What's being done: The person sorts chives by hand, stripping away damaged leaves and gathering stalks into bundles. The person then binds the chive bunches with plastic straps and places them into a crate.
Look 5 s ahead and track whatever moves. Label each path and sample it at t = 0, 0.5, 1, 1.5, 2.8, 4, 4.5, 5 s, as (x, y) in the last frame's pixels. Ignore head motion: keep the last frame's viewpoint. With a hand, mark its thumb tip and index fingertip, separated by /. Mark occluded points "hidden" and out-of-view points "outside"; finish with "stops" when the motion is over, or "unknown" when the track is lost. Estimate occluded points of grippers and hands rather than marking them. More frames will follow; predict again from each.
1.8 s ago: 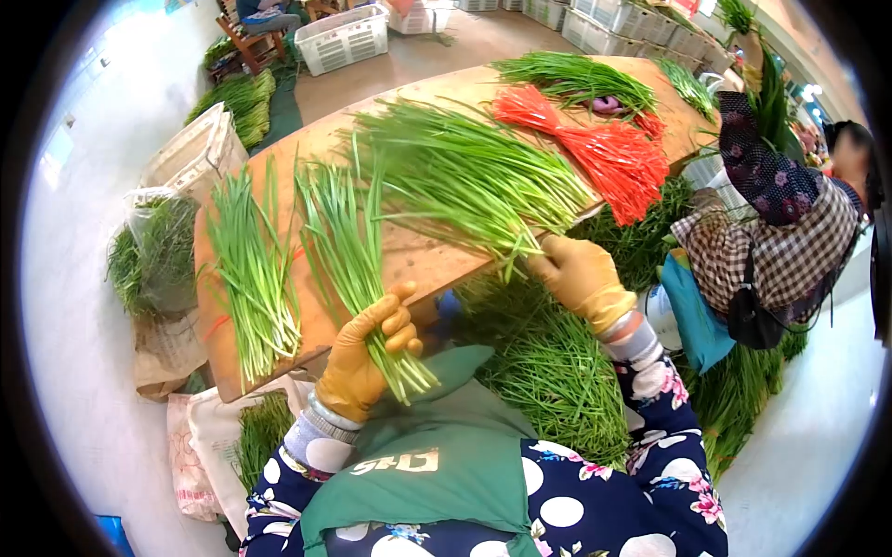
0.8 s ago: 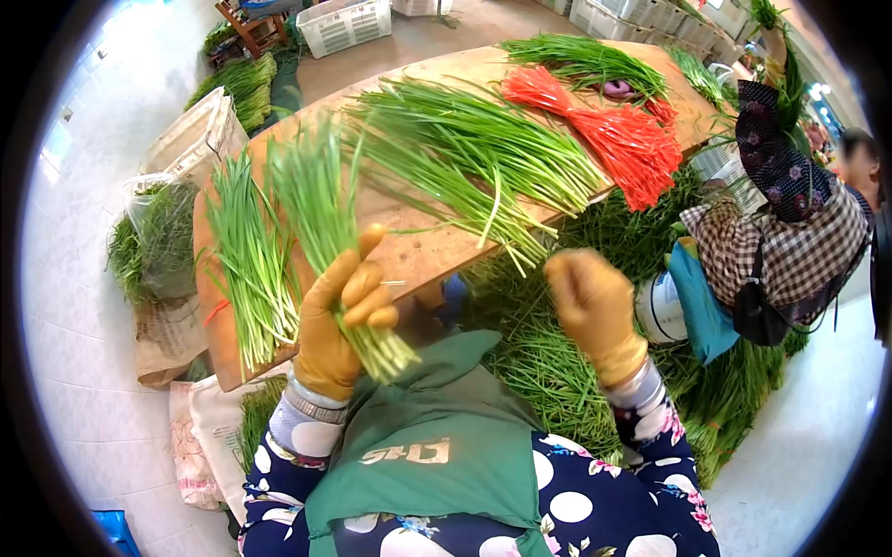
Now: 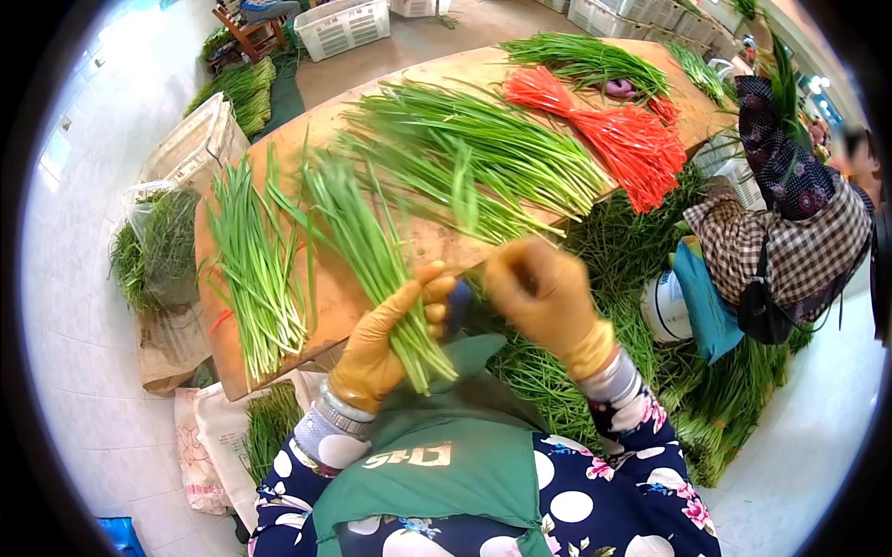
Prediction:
bunch of sorted chives: (376, 265) (314, 263) (368, 267) (397, 266) (369, 279) (351, 263) (368, 248) (361, 255)
left hand: (408, 283)/(435, 268) (334, 275)/(357, 261) (393, 290)/(414, 280) (424, 294)/(448, 287) (406, 304)/(420, 301) (368, 287)/(389, 282) (381, 291)/(395, 291) (374, 287)/(394, 286)
right hand: (491, 270)/(502, 262) (546, 348)/(548, 342) (544, 236)/(558, 234) (463, 355)/(479, 356) (526, 259)/(522, 276) (520, 297)/(522, 289) (458, 254)/(463, 247) (558, 301)/(551, 282)

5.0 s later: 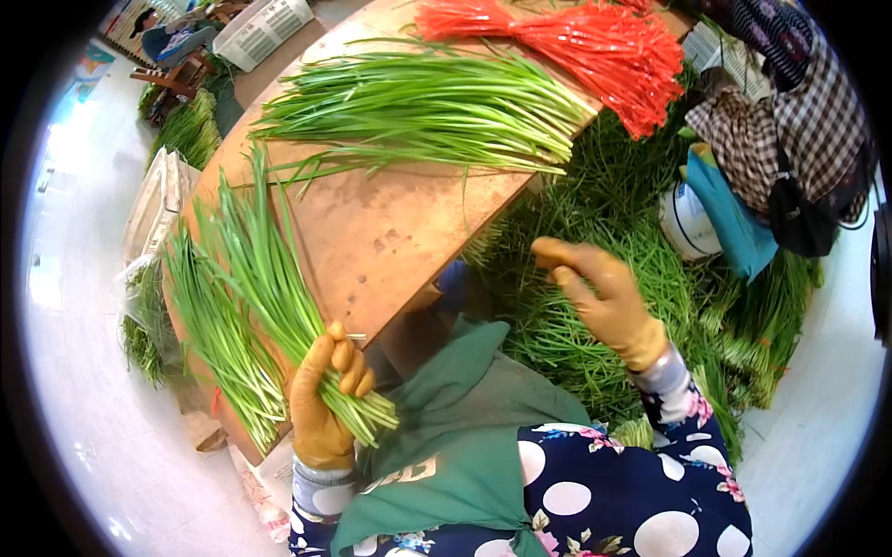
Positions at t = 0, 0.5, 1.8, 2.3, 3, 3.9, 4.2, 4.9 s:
bunch of sorted chives: (290, 306) (265, 331) (295, 340) (302, 342) (302, 338) (305, 329) (315, 337) (256, 340)
loose pile of chives: (425, 109) (425, 109) (425, 109) (425, 109) (425, 109) (425, 109) (425, 109) (386, 127)
single long chive stalk: hidden hidden (435, 297) (435, 297) (435, 297) (409, 293) hidden hidden
left hand: (318, 336)/(339, 327) (300, 361)/(324, 332) (326, 348)/(342, 330) (327, 348)/(345, 330) (322, 349)/(338, 334) (343, 362)/(359, 350) (352, 376)/(382, 330) (312, 362)/(332, 344)
right hand: (556, 277)/(542, 253) (550, 169)/(554, 165) (641, 295)/(634, 302) (493, 386)/(480, 379) (572, 293)/(576, 291) (502, 340)/(487, 353) (425, 429)/(427, 420) (483, 231)/(499, 214)

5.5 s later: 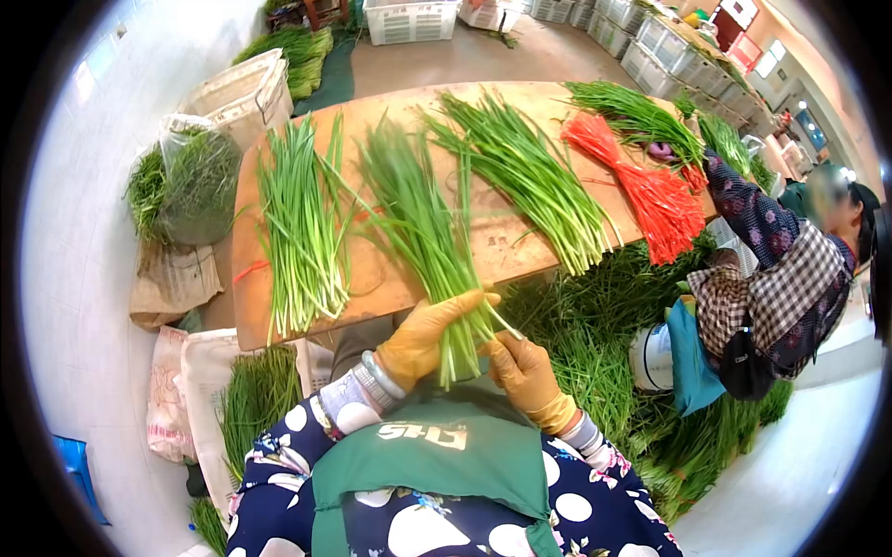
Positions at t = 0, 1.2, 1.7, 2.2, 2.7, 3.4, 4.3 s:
bunch of sorted chives: (432, 251) (419, 253) (407, 217) (422, 240) (437, 243) (473, 263) (460, 267)
left hand: (472, 295)/(487, 292) (453, 300)/(467, 292) (428, 257)/(462, 232) (455, 285)/(472, 282) (475, 282)/(488, 287) (508, 297)/(512, 291) (491, 303)/(499, 301)
right hand: (492, 346)/(487, 353) (513, 318)/(525, 308) (566, 261)/(584, 266) (554, 281)/(560, 277) (526, 319)/(539, 308) (512, 337)/(529, 340) (584, 389)/(588, 383)

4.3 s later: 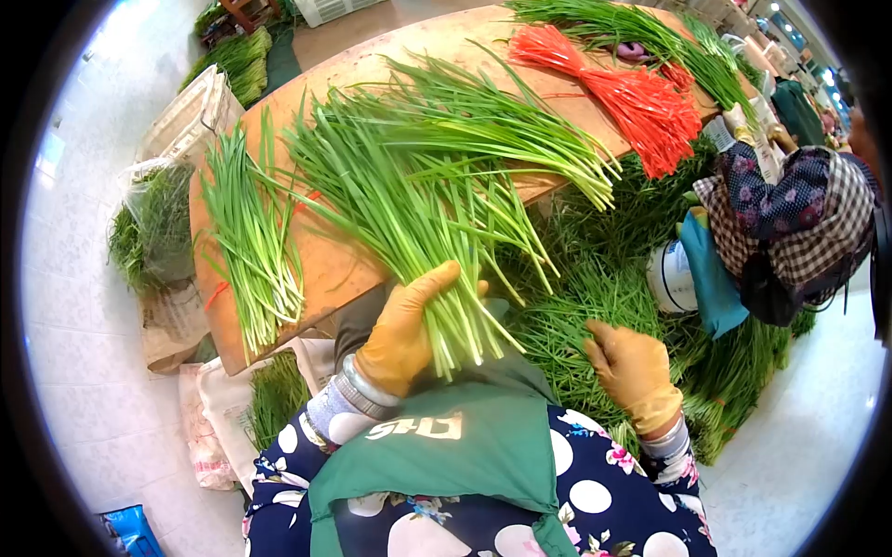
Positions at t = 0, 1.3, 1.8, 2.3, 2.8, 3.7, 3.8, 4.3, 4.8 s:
left hand: (449, 270)/(463, 264) (453, 258)/(471, 242) (453, 264)/(465, 251) (438, 261)/(454, 247) (434, 266)/(450, 251) (451, 273)/(460, 269) (454, 276)/(462, 270) (445, 272)/(479, 270) (433, 286)/(457, 277)
right hand: (589, 347)/(594, 337) (547, 268)/(572, 252) (473, 301)/(492, 305) (601, 321)/(617, 324) (539, 310)/(553, 314) (584, 331)/(589, 344) (577, 323)/(588, 333) (477, 307)/(478, 343) (455, 306)/(463, 299)

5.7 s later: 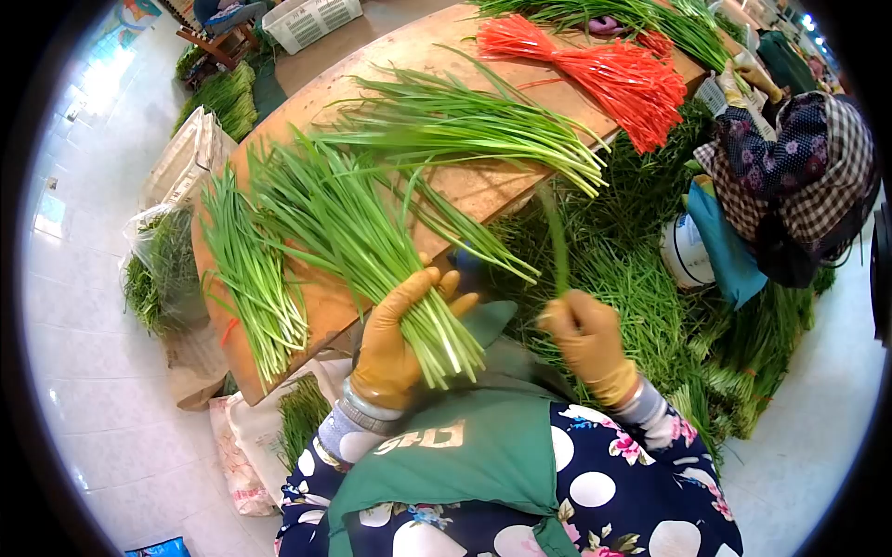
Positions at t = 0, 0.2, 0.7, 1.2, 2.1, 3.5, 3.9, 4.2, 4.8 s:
bunch of sorted chives: (374, 258) (385, 260) (397, 262) (394, 265) (366, 271) (340, 271) (336, 277) (353, 268) (330, 255)
left hand: (419, 279)/(426, 261) (425, 284)/(442, 264) (453, 289)/(461, 273) (447, 292)/(457, 285) (426, 310)/(446, 296) (382, 305)/(394, 287) (375, 289)/(385, 266) (412, 295)/(418, 281) (391, 276)/(409, 255)
right hand: (551, 304)/(551, 316) (610, 313)/(623, 319) (483, 303)/(484, 318) (596, 336)/(606, 344) (548, 343)/(550, 347) (481, 287)/(477, 286) (544, 204)/(572, 201) (520, 251)/(526, 265) (516, 230)/(531, 225)

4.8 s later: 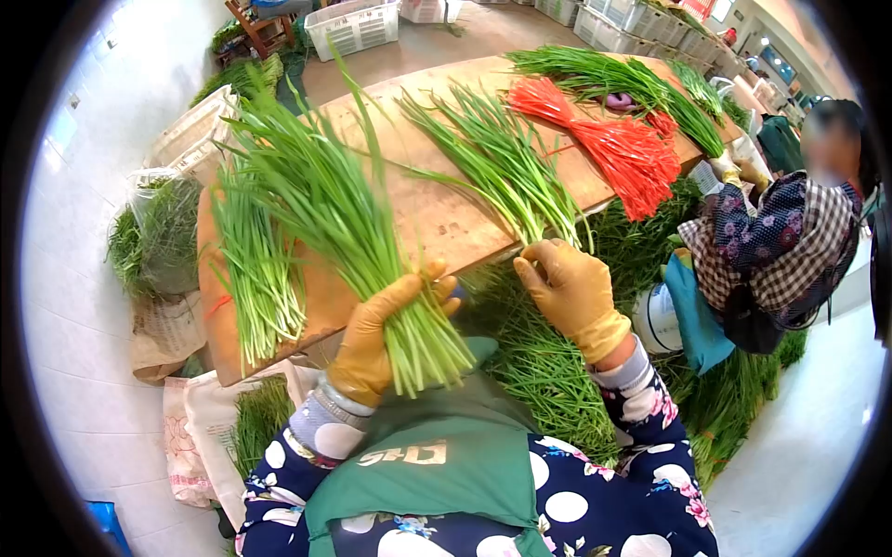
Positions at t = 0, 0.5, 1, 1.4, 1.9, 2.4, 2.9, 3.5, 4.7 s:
bunch of sorted chives: (358, 251) (373, 269) (360, 255) (361, 239) (361, 240) (398, 246) (399, 250) (393, 259) (426, 243)
left hand: (411, 281)/(428, 267) (416, 296)/(430, 286) (380, 287)/(399, 258) (382, 268)/(395, 249) (391, 271)/(398, 256) (440, 272)/(449, 271) (444, 286)/(454, 283) (435, 285)/(445, 281) (434, 288)/(458, 261)
right hand: (522, 264)/(535, 262) (476, 339)/(478, 336) (501, 299)/(498, 297) (489, 287)/(492, 275) (521, 257)/(548, 252) (474, 335)/(492, 332) (475, 305)/(465, 314) (540, 356)/(546, 347) (480, 355)/(481, 354)

